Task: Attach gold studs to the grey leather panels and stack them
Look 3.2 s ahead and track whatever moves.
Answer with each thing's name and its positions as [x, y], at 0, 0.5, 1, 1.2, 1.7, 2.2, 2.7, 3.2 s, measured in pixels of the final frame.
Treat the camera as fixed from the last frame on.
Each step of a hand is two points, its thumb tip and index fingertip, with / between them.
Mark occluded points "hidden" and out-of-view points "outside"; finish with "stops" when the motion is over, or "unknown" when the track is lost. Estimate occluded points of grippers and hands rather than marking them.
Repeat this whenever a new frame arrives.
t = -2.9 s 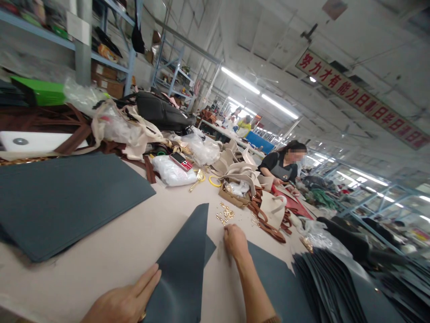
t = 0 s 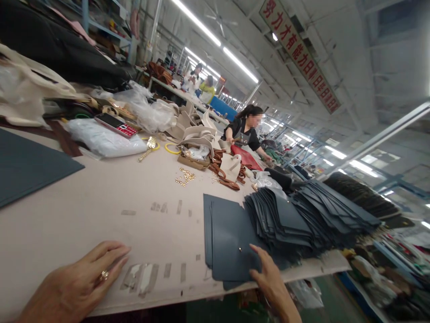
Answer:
grey leather panel: [234, 240] [232, 237] [174, 231] stops
grey leather panel: [27, 166] [27, 166] [27, 166] [27, 166] [27, 166] [27, 166] [27, 166] outside
left hand: [117, 266]/[127, 254] [119, 262]/[127, 251] [97, 261]/[110, 268] [67, 279]/[88, 271] [19, 289]/[37, 281] outside/[15, 284] outside outside
right hand: [256, 271]/[250, 247] [241, 277]/[237, 253] [155, 259]/[155, 250] [79, 282]/[71, 275] [10, 290]/outside outside outside outside

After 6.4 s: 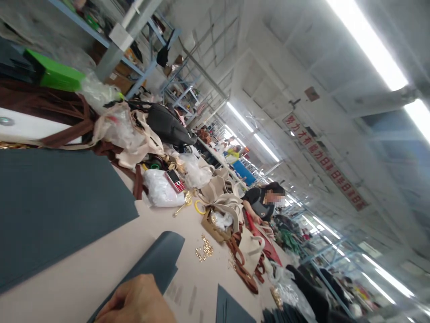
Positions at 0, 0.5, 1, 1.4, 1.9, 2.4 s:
grey leather panel: [149, 274] [142, 301] outside outside outside hidden
grey leather panel: [57, 206] [57, 206] [57, 206] [57, 206] [57, 206] [47, 212]
right hand: outside outside outside/[204, 285] outside outside [48, 237]/[28, 244]

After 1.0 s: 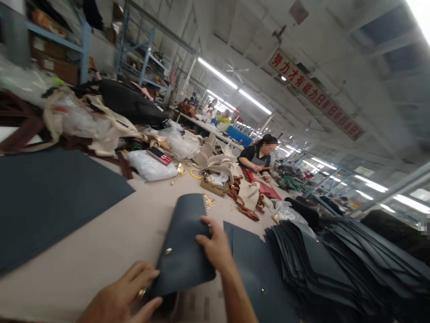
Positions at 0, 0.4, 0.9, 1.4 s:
grey leather panel: [186, 244] [253, 260] [218, 231] hidden
grey leather panel: [54, 196] [54, 196] [54, 196] [24, 202]
gold stud: [169, 250] [256, 268] hidden hidden
right hand: [202, 238]/[203, 218] [268, 248]/[270, 243] [109, 290]/[96, 301] [54, 215]/[41, 222]

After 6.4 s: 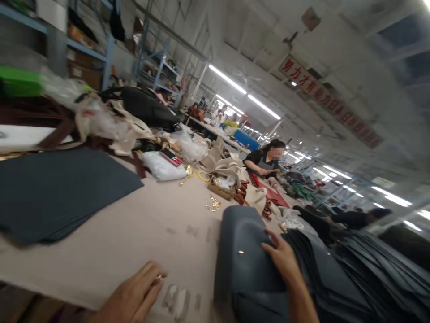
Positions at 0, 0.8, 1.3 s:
grey leather panel: [245, 251] [249, 243] [249, 243]
left hand: [159, 283]/[165, 286] [135, 276]/[151, 274] [104, 266]/[118, 261]
right hand: [264, 246]/[263, 233] [143, 272]/[130, 272] [106, 253]/[97, 260]

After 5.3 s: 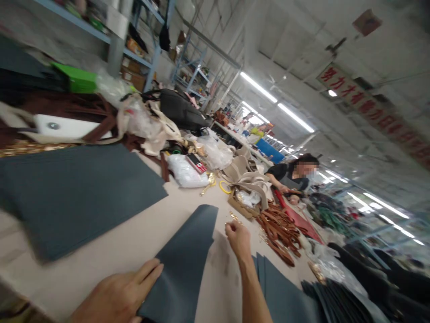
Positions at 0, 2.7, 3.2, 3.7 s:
grey leather panel: [181, 265] [225, 282] outside outside
gold stud: hidden [204, 288] outside outside
right hand: [227, 226]/[223, 229] [235, 286]/[247, 253] outside outside

